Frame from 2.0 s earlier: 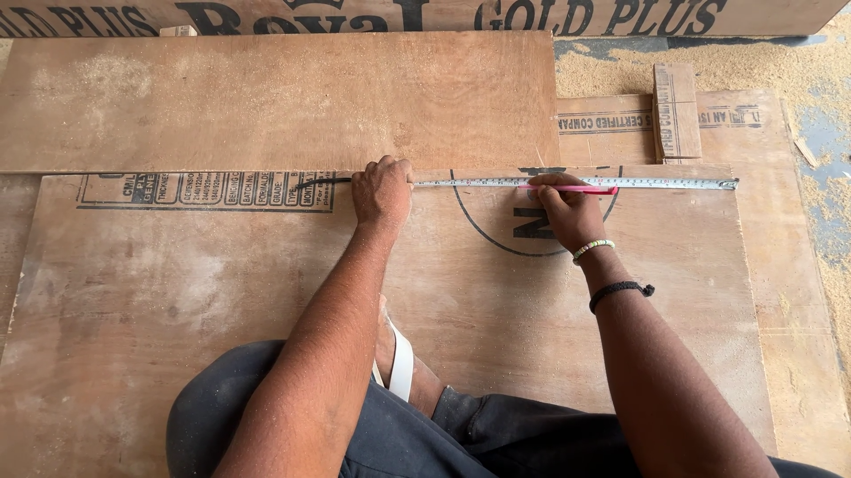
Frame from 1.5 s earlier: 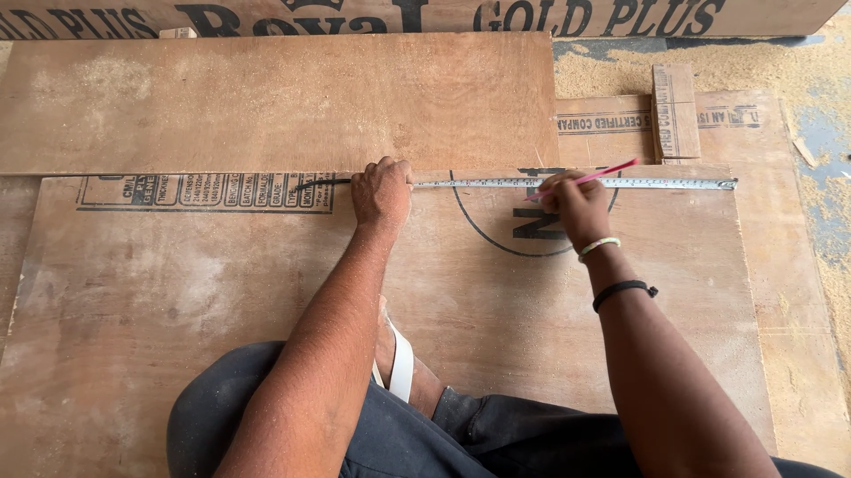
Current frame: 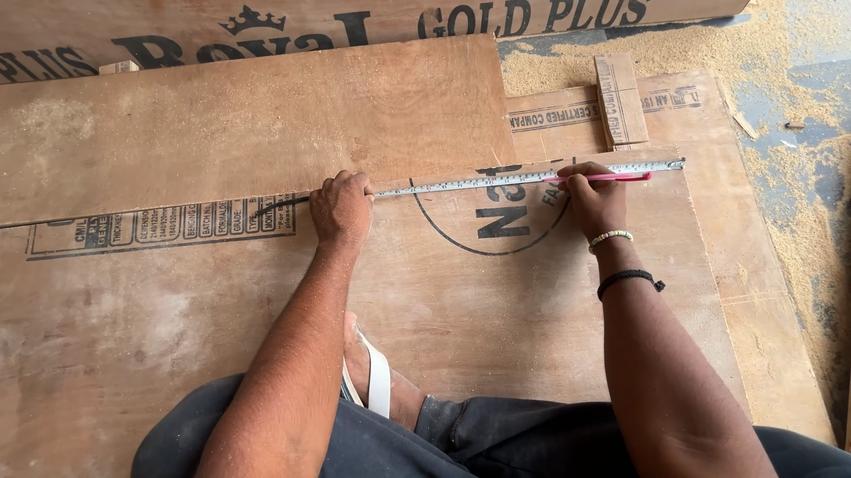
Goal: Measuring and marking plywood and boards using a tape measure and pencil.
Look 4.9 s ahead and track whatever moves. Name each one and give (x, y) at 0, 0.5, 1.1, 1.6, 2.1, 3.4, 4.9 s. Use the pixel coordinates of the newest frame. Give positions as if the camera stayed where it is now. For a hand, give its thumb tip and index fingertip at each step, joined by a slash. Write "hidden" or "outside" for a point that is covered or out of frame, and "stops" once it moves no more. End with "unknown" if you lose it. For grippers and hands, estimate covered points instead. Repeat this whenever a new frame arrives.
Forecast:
pink pencil: (597, 178) (596, 179) (596, 176) (596, 176) (595, 177) (581, 177) (638, 164)
right hand: (575, 178)/(561, 174) (574, 179)/(560, 174) (572, 178)/(559, 174) (573, 178)/(559, 174) (572, 178)/(558, 174) (556, 180)/(546, 176) (608, 160)/(598, 158)

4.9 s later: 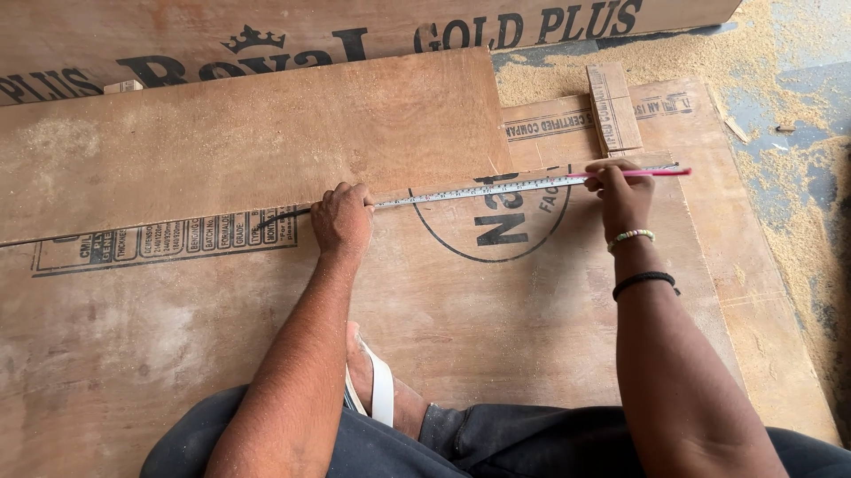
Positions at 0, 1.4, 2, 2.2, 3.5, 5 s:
steel tape measure: (481, 191) (469, 198) (474, 193) (473, 193) (522, 198) (453, 206)
pink pencil: (629, 173) (519, 204) (516, 206) (516, 202) (463, 199) (627, 180)
left hand: (372, 207)/(368, 208) (370, 203)/(371, 208) (374, 203)/(372, 204) (376, 203)/(373, 201) (355, 220)/(357, 221) (292, 224)/(287, 224)
right hand: (600, 169)/(591, 168) (502, 206)/(487, 201) (500, 208)/(485, 202) (498, 205)/(484, 200) (453, 200)/(439, 213) (613, 175)/(595, 170)

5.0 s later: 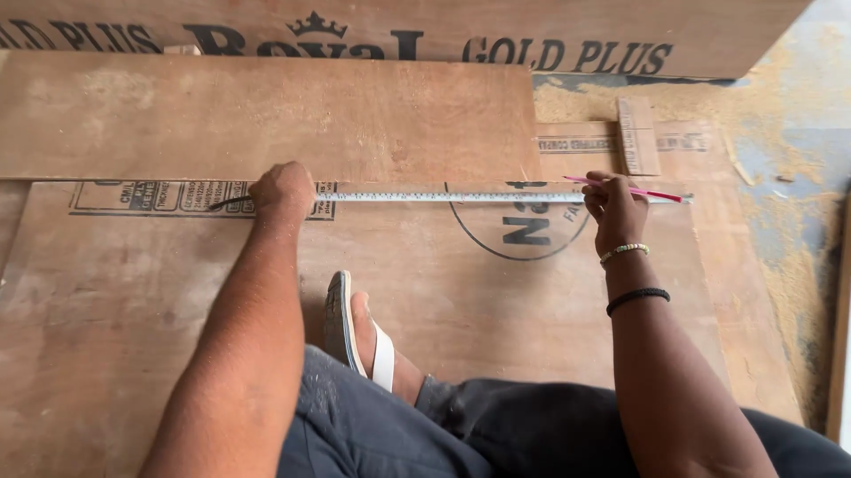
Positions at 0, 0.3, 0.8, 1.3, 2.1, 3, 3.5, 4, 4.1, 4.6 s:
steel tape measure: (459, 197) (465, 196) (474, 197) (482, 201) (480, 198) (490, 202) (490, 202) (491, 202) (491, 203) (456, 201)
pink pencil: (622, 189) (616, 195) (571, 206) (551, 190) (464, 220) (468, 209) (467, 209) (465, 209) (464, 209) (498, 203)
left hand: (307, 192)/(302, 192) (311, 188)/(308, 193) (314, 179)/(314, 184) (368, 200)/(357, 195) (362, 195)/(349, 188) (366, 198)/(354, 192) stops
right hand: (609, 183)/(594, 177) (602, 183)/(588, 178) (553, 203)/(540, 199) (541, 184)/(529, 184) (450, 219)/(440, 211) (451, 207)/(443, 203) (449, 207)/(443, 203) (447, 206)/(441, 203) (448, 207)/(441, 204) (480, 206)/(470, 206)

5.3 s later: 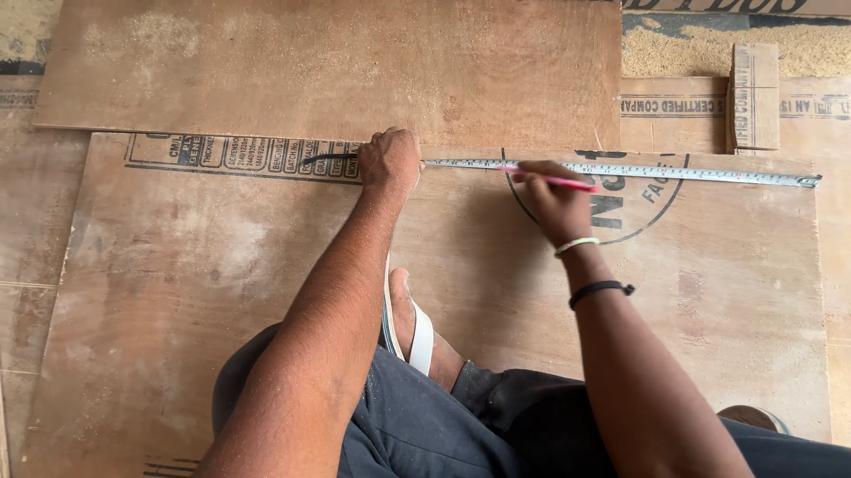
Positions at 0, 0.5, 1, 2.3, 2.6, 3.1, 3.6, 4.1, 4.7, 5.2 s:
steel tape measure: (569, 167) (566, 164) (552, 164) (544, 165) (544, 162) (549, 161) stops
pink pencil: (549, 179) (548, 181) (605, 177) (571, 183) (596, 177) (606, 176) (612, 176) (614, 174) (656, 176) (631, 179)
right hand: (538, 175)/(525, 166) (535, 176)/(525, 166) (587, 172)/(575, 167) (555, 177)/(544, 172) (577, 172)/(562, 167) (590, 173)/(576, 168) (597, 172)/(581, 168) (597, 171)/(582, 167) (637, 171)/(620, 165) (615, 174)/(600, 167)

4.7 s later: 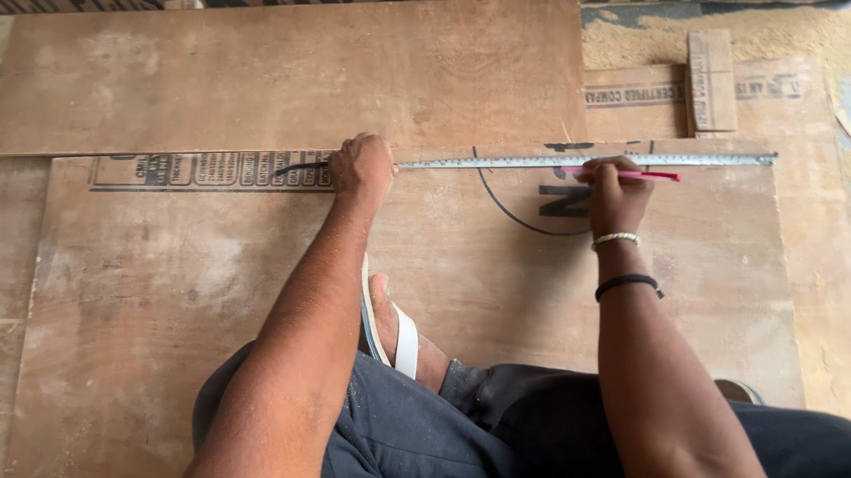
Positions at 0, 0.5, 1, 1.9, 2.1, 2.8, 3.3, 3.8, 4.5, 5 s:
pink pencil: (620, 174) (597, 177) (630, 174) (651, 175) (648, 175) (654, 176) (683, 177) (689, 172) (701, 177) (718, 176)
right hand: (602, 170)/(586, 166) (581, 173)/(567, 167) (614, 168)/(599, 162) (636, 169)/(623, 161) (631, 169)/(618, 163) (639, 172)/(626, 166) (668, 169)/(655, 164) (673, 162)/(659, 156) (689, 165)/(675, 160) (701, 165)/(690, 158)

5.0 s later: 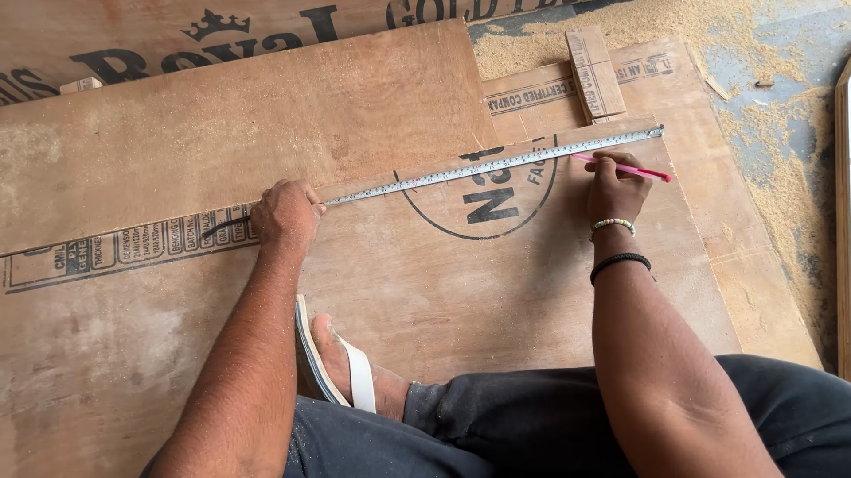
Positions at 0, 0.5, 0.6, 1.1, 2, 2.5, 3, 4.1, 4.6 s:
pink pencil: (621, 167) (624, 167) (621, 166) (642, 169) (654, 168) (675, 164) (676, 166) (667, 191) (406, 239)
right hand: (605, 160)/(594, 155) (606, 162)/(595, 156) (604, 161)/(595, 155) (626, 160)/(618, 153) (640, 158)/(633, 149) (662, 152)/(656, 144) (664, 156)/(659, 148) (648, 168)/(633, 169) (410, 256)/(425, 268)

